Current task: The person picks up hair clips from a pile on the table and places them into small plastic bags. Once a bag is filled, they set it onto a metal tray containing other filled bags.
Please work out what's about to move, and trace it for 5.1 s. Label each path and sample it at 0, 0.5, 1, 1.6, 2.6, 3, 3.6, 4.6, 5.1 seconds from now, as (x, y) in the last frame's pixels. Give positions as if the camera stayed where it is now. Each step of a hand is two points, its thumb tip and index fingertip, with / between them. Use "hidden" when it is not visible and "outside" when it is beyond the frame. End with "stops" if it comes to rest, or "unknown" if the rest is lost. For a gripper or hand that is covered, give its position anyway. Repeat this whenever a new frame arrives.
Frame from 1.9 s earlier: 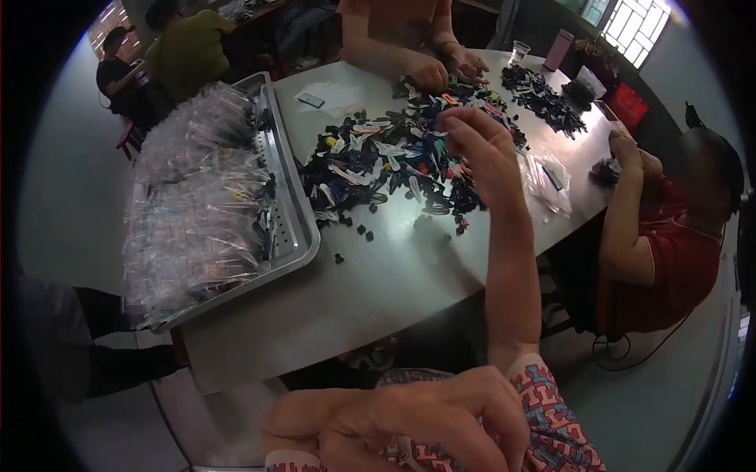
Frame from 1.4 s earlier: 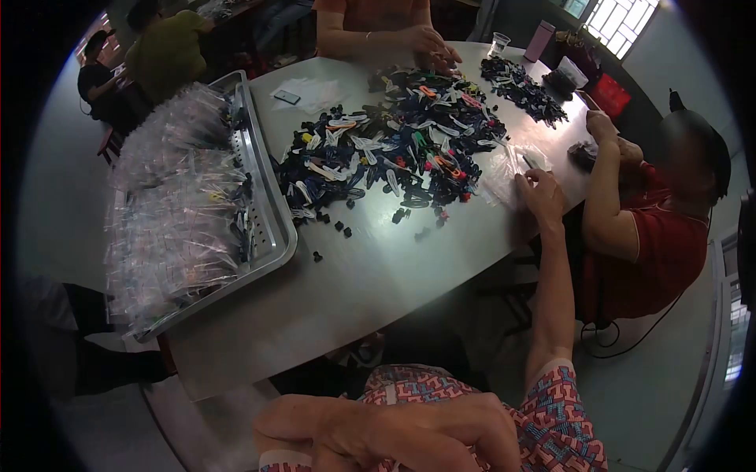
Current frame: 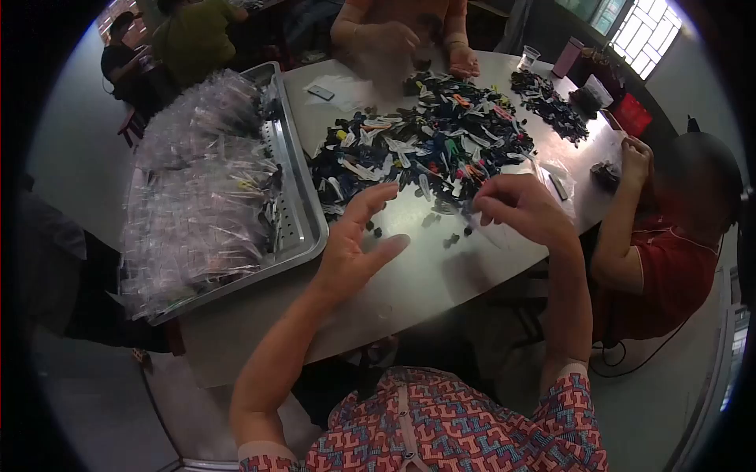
small clear plastic bag: (487, 224) (402, 224) (398, 227) (397, 230) (389, 246) (398, 256) (398, 235) (391, 218) (388, 220)
dark green hair clip: hidden hidden hidden hidden hidden hidden hidden (438, 190) (423, 200)
left hand: (405, 242)/(396, 190) (391, 236)/(392, 233) (389, 233)/(389, 234) (396, 242)/(373, 186) (397, 271)/(411, 216) (399, 283)/(418, 231) (393, 265)/(398, 216) (392, 252)/(389, 207) (388, 249)/(386, 205)
right hand: (481, 202)/(479, 207) (431, 200)/(417, 176) (418, 224)/(428, 213) (409, 229)/(417, 229) (409, 269)/(411, 254) (406, 274)/(405, 260) (433, 238)/(428, 231) (441, 187)/(446, 180) (439, 204)/(446, 201)

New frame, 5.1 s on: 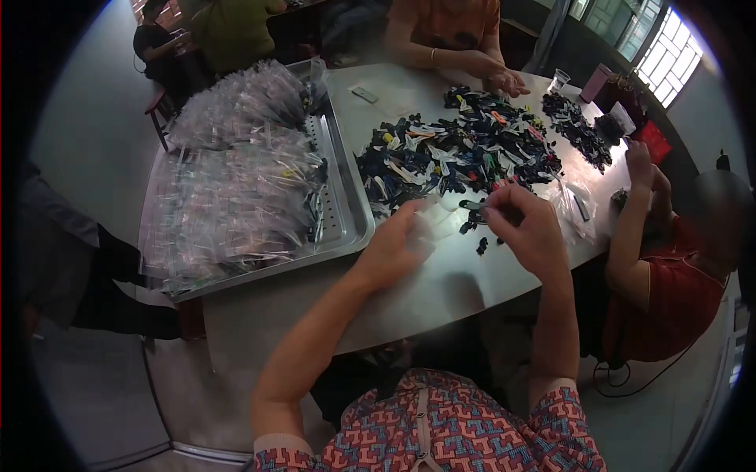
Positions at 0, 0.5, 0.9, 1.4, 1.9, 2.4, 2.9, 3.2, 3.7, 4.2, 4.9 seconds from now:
dark green hair clip: (471, 205) (450, 219) hidden hidden hidden hidden hidden hidden hidden hidden hidden
dark blue hair clip: hidden hidden (480, 208) (483, 210) (483, 206) (445, 214) (441, 228) stops
small black claw clip: hidden hidden hidden hidden hidden hidden (466, 225) (466, 225) (464, 220) (465, 213) (429, 213)
right hand: (486, 211)/(491, 208) (447, 223)/(454, 214) (490, 218)/(492, 210) (495, 210)/(496, 208) (498, 205)/(498, 202) (452, 216)/(453, 208) (447, 211)/(453, 206) (480, 227)/(480, 219) (462, 228)/(466, 214) (472, 222)/(475, 208) (441, 215)/(440, 200)

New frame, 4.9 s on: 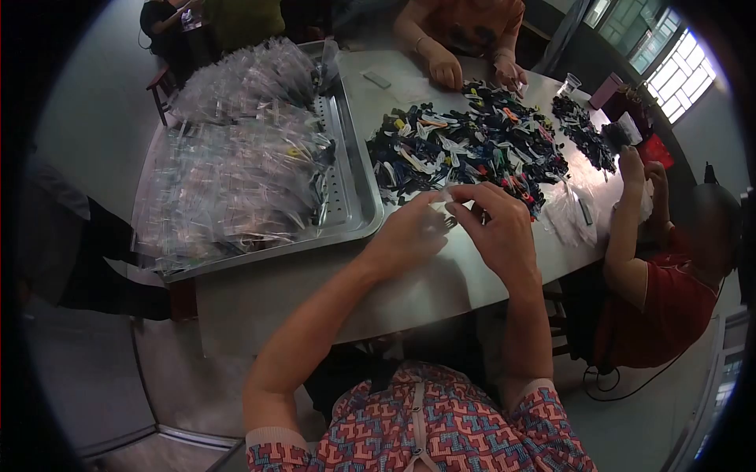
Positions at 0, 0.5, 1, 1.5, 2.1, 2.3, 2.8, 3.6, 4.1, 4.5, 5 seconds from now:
small clear plastic bag: (439, 212) (439, 204) (427, 187) (405, 187) (321, 175) (320, 179) (311, 181) hidden hidden hidden hidden
dark blue hair clip: (448, 222) (448, 217) (444, 189) (420, 187) hidden hidden hidden hidden hidden hidden hidden
left hand: (440, 240)/(443, 199) (443, 237)/(443, 197) (431, 195)/(430, 172) (401, 171)/(398, 166) (317, 172)/(304, 162) (312, 173)/(298, 166) (327, 198)/(320, 163) (462, 240)/(467, 229) (462, 238)/(475, 228) (459, 237)/(469, 227) (466, 234)/(471, 212)
right hand: (455, 206)/(455, 191) (464, 218)/(461, 200) (441, 181)/(443, 181) (424, 176)/(420, 173) (435, 159)/(425, 166) (434, 161)/(424, 166) (431, 164)/(422, 168) (563, 182)/(563, 182) (582, 215)/(585, 217) (587, 210)/(586, 215) (582, 193)/(575, 196)

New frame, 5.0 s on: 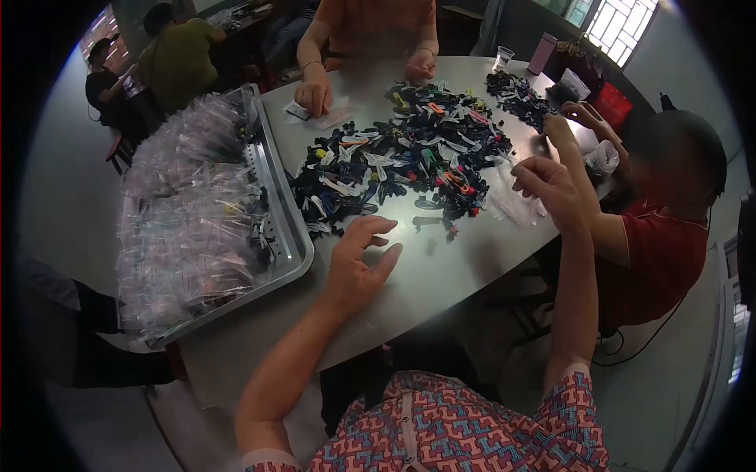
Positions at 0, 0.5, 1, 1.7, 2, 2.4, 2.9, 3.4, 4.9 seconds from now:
small clear plastic bag: (515, 191) (413, 248) (412, 251) (401, 246) (396, 247) (398, 242) (396, 246) (393, 244) (384, 229)
left hand: (395, 250)/(394, 227) (405, 264)/(405, 262) (397, 247)/(394, 248) (413, 279)/(379, 204) (412, 268)/(372, 203) (388, 255)/(375, 210) (378, 253)/(370, 212) (377, 258)/(370, 213) (387, 257)/(361, 209)
right hand: (517, 170)/(513, 175) (423, 228)/(417, 222) (436, 242)/(427, 230) (417, 242)/(418, 237) (398, 246)/(402, 246) (393, 246)/(405, 237) (399, 247)/(407, 243) (399, 246)/(404, 243) (386, 240)/(388, 236)

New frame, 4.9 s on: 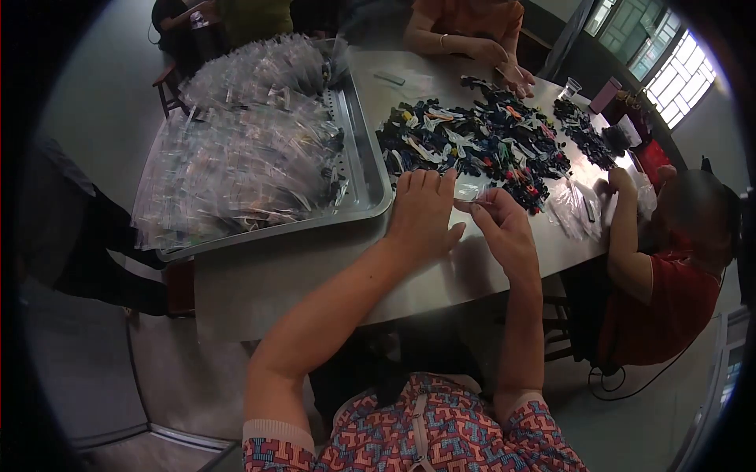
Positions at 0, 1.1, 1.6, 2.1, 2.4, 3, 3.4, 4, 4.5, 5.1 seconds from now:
small clear plastic bag: (465, 196) (461, 198) (459, 198) (465, 202) (457, 201) (461, 200) (456, 201) (444, 174) (435, 165) (443, 165)
left hand: (459, 225)/(451, 170) (454, 220)/(444, 168) (454, 223)/(447, 167) (455, 229)/(461, 173) (454, 226)/(459, 166) (451, 220)/(462, 171) (455, 211)/(455, 170) (447, 189)/(446, 144) (442, 182)/(442, 139) (440, 187)/(442, 142)
right hand: (470, 204)/(470, 202) (472, 201)/(473, 197) (475, 207)/(463, 198) (486, 228)/(463, 210) (472, 215)/(470, 208) (463, 215)/(460, 205) (464, 223)/(461, 213) (451, 207)/(451, 192) (436, 216)/(434, 201) (437, 238)/(433, 226)

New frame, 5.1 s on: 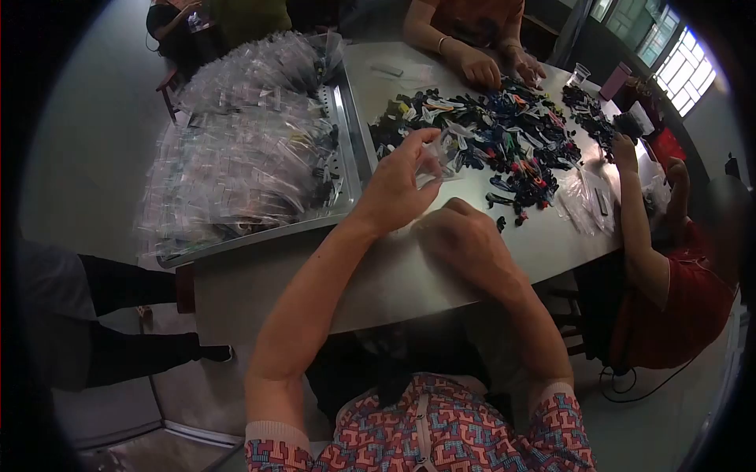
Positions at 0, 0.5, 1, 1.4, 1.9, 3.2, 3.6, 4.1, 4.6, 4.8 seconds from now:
small clear plastic bag: (438, 159) (463, 198) (462, 199) (459, 192) (460, 189) (457, 193) (448, 165) (441, 163) (447, 164) (447, 165)
dark snap hair clip: (500, 199) (500, 200) (500, 200) (500, 201) (501, 185) (451, 201) (443, 182) stops
left hand: (436, 183)/(437, 134) (443, 211)/(462, 165) (443, 214)/(457, 168) (445, 208)/(453, 163) (442, 207)/(449, 165) (447, 210)/(454, 165) (451, 193)/(448, 147) (448, 188)/(440, 142) stops
right hand: (433, 238)/(429, 225) (480, 204)/(479, 191) (480, 205)/(480, 190) (513, 208)/(514, 201) (511, 193)/(517, 190) (478, 188)/(477, 174) (480, 166)/(477, 159) (464, 169)/(468, 157) (479, 168)/(479, 160) (491, 164)/(491, 156)

